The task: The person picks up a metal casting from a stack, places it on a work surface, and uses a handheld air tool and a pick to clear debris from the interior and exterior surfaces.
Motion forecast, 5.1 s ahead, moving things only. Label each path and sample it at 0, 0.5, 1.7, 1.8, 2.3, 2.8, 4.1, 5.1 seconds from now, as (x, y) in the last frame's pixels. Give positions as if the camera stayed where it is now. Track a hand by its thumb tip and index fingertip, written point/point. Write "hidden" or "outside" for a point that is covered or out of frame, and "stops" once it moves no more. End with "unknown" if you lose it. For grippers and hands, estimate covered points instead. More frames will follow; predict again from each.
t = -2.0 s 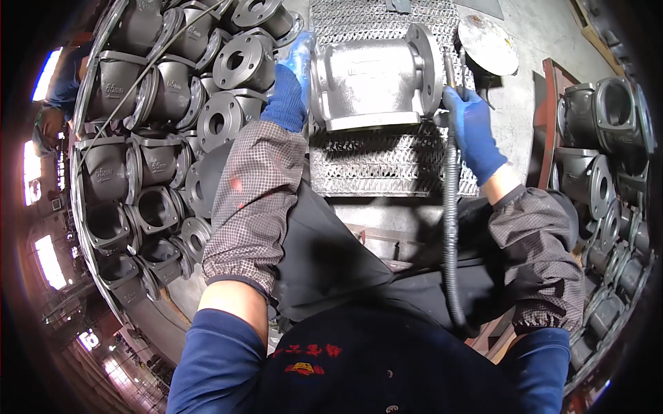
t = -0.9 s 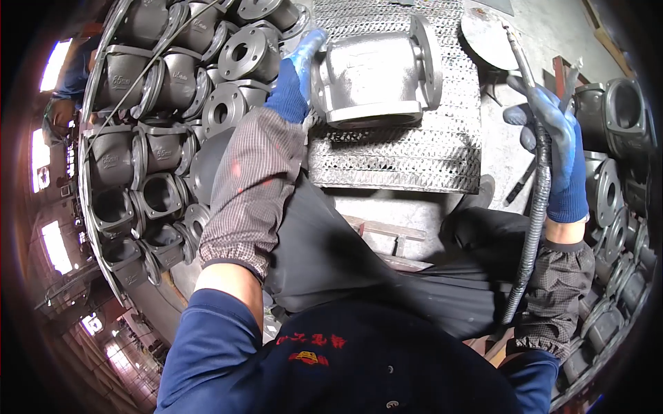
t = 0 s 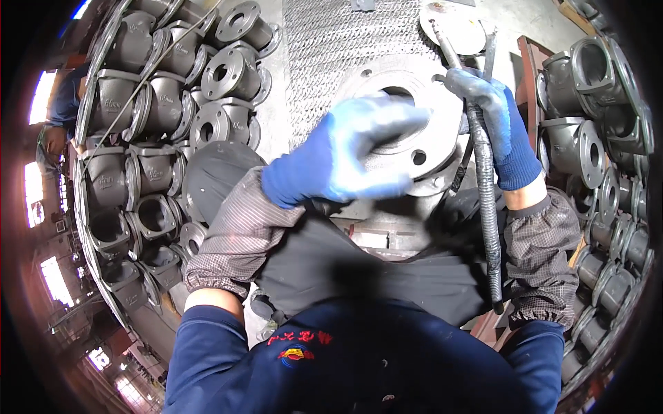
grey flanged metal valve casting: (402, 126) (354, 151) (318, 119) (318, 120) (317, 118) (327, 120) (422, 121) (434, 122)
handheld air tool with ribbed hose: (474, 114) (415, 142) (366, 195) (363, 193) (353, 195) (432, 163) (501, 143) (536, 175)
thin flat metal pick: (489, 60) (423, 76) (317, 129) (316, 124) (326, 120) (418, 106) (519, 104) (520, 129)
left hand: (406, 168)/(431, 110) (300, 101)/(329, 94) (253, 90)/(272, 91) (252, 90)/(270, 90) (269, 92)/(266, 86) (272, 99)/(271, 85) (390, 112)/(400, 68) (442, 96)/(415, 63)
right hand: (473, 87)/(453, 79) (380, 102)/(385, 99) (322, 176)/(330, 168) (328, 172)/(333, 153) (320, 165)/(323, 162) (400, 130)/(380, 114) (495, 105)/(482, 107) (512, 162)/(497, 148)

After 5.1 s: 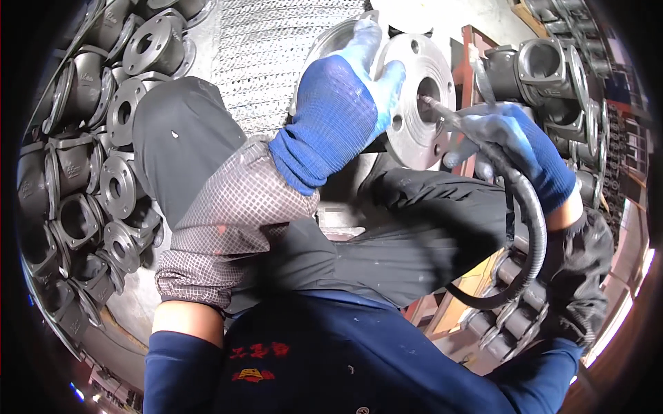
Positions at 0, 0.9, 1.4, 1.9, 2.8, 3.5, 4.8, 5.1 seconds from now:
grey flanged metal valve casting: (385, 95) (384, 99) (383, 95) (296, 104) (298, 108) stops
handheld air tool with ribbed hose: (492, 153) (464, 135) (463, 125) (410, 116) (351, 85) (360, 87) (372, 84) (409, 89)
thin flat metal pick: (479, 110) (494, 104) (491, 93) (414, 62) (282, 62) (282, 63) (324, 45) (427, 50)
left hand: (400, 69)/(372, 34) (435, 168)/(450, 129) (323, 64)/(338, 65) (234, 93)/(239, 65) (238, 98)/(240, 75) (243, 100)/(244, 83) (244, 107)/(244, 77) (238, 93)/(247, 83)
right hand: (470, 140)/(451, 126) (463, 108)/(459, 98) (463, 94)/(453, 86) (394, 72)/(388, 70) (301, 69)/(302, 68) (307, 80)/(309, 71) (331, 69)/(327, 65) (392, 56)/(392, 57)

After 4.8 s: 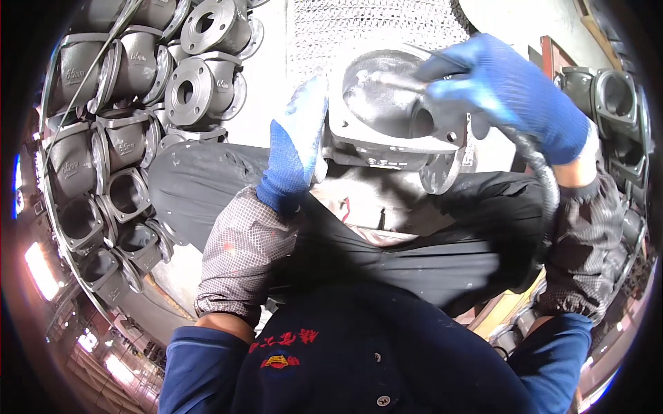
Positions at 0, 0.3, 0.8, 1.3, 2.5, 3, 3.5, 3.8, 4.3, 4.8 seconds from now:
grey flanged metal valve casting: (392, 116) (394, 112) (383, 88) (385, 88) (396, 103) (389, 83) (387, 67) (369, 56) (359, 49) (375, 50)
handheld air tool with ribbed hose: (477, 112) (504, 115) (471, 112) (488, 116) (512, 151) (450, 149) (455, 124) (442, 108) (465, 67) (407, 91)
thin flat metal pick: (430, 57) (527, 78) (499, 71) (515, 72) (539, 113) (476, 101) (486, 76) (469, 60) (491, 19) (415, 47)
left hand: (332, 107)/(332, 73) (326, 90)/(333, 77) (336, 67)/(308, 37) (350, 72)/(309, 39) (346, 110)/(316, 52) (356, 77)/(355, 39) (357, 66)/(308, 0) (301, 34)/outside (296, 30)/(291, 3) (314, 14)/(321, 6)
right hand: (438, 88)/(429, 77) (494, 79)/(488, 74) (466, 75)/(463, 67) (481, 79)/(477, 68) (513, 119)/(493, 111) (450, 111)/(441, 102) (452, 86)/(443, 80) (441, 60)/(430, 53) (465, 29)/(469, 14) (392, 63)/(389, 34)

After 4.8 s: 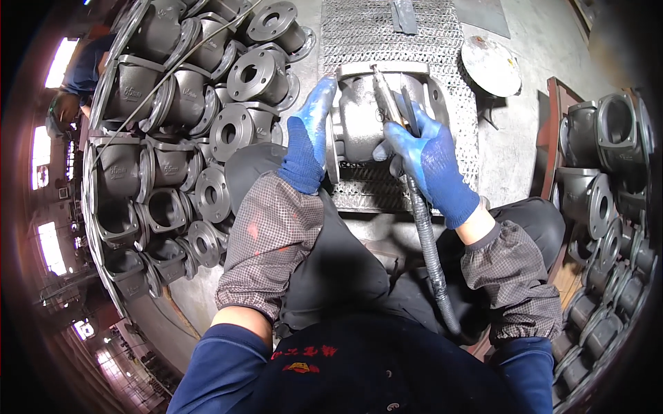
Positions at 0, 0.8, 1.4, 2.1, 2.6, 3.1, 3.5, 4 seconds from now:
grey flanged metal valve casting: (379, 116) (388, 120) (387, 137) (368, 128) (364, 125) (377, 149) (371, 159) (371, 162)
handheld air tool with ribbed hose: (404, 150) (492, 126) (457, 186) (456, 142) (438, 172) (458, 164) (443, 177) (443, 191)
thin flat metal pick: (410, 112) (523, 90) (493, 91) (464, 94) (451, 114) (474, 111) (463, 131) (466, 146)
left hand: (330, 87)/(337, 78) (327, 91)/(339, 81) (335, 120)/(342, 86) (282, 79)/(294, 67) (296, 102)/(297, 77) (316, 94)/(325, 75) (299, 110)/(318, 109) (294, 131)/(314, 121)
right hand: (390, 127)/(391, 101) (488, 92)/(481, 87) (444, 148)/(430, 148) (444, 99)/(425, 103) (432, 125)/(421, 127) (447, 119)/(431, 121) (440, 139)/(430, 139) (441, 150)/(434, 146)

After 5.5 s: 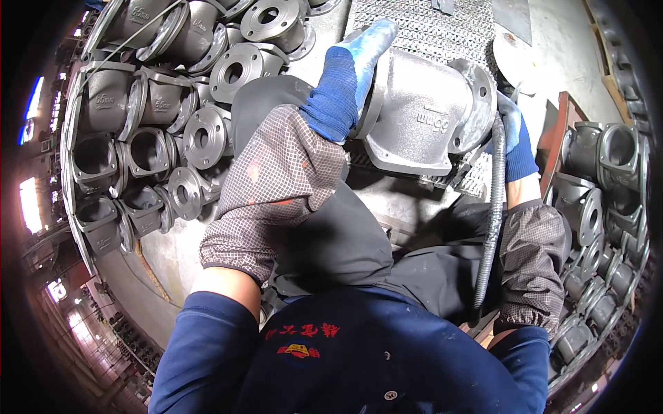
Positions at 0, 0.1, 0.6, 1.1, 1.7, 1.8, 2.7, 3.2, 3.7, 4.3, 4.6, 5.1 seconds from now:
grey flanged metal valve casting: (416, 112) (433, 113) (441, 108) (433, 114) (410, 98) (409, 94) (407, 100) (423, 84) (425, 93) stops
handheld air tool with ribbed hose: (498, 132) (515, 139) (421, 165) (389, 162) (416, 191) (441, 198) (484, 129) (496, 122) (465, 183) (459, 186) (458, 186) (445, 248)
thin flat metal pick: (516, 95) (538, 106) (461, 141) (429, 135) (451, 156) (473, 164) (494, 72) (512, 86) (498, 159) (472, 155) (477, 157) (483, 161)
left hand: (383, 33)/(390, 23) (407, 33)/(415, 25) (402, 52)/(413, 26) (397, 61)/(402, 30) (367, 18)/(384, 21) (367, 16)/(384, 22) (365, 26)/(371, 13) (388, 66)/(389, 49) (438, 132)/(446, 123) (459, 147)/(469, 144) (449, 138)/(456, 146) (450, 234)/(452, 227)
right hand: (493, 90)/(474, 82) (518, 102)/(503, 99) (424, 144)/(399, 146) (401, 136)/(384, 126) (431, 164)/(413, 157) (453, 177)/(431, 164) (477, 80)/(471, 86) (499, 89)/(492, 85) (474, 165)/(451, 153) (452, 169)/(430, 176) (442, 172)/(450, 166) (488, 139)/(450, 167)

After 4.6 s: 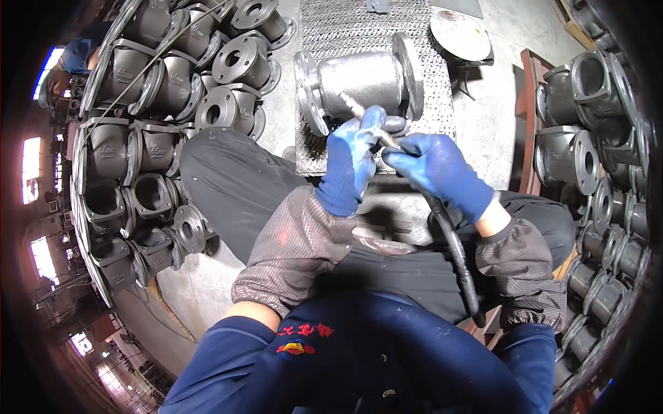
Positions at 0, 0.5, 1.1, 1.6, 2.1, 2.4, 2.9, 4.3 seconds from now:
handheld air tool with ribbed hose: (406, 160) (418, 226) (426, 249) (298, 290) (298, 290) (298, 290) hidden hidden
thin flat metal pick: (415, 128) (422, 129) (430, 137) (418, 83) (275, 80) (252, 210) (249, 278) (288, 252)
left hand: (384, 119)/(400, 126) (420, 211)/(423, 206) (438, 204)/(452, 223) (404, 200)/(406, 204) (241, 292)/(235, 292) (264, 269)/(257, 272) (283, 292)/(264, 281) (282, 299)/(269, 292)
right hand: (394, 155)/(404, 149) (417, 106)/(395, 146) (429, 129)/(426, 98) (427, 106)/(408, 91) (300, 120)/(278, 89) (173, 251)/(170, 248) (254, 274)/(258, 273) (277, 291)/(282, 287)

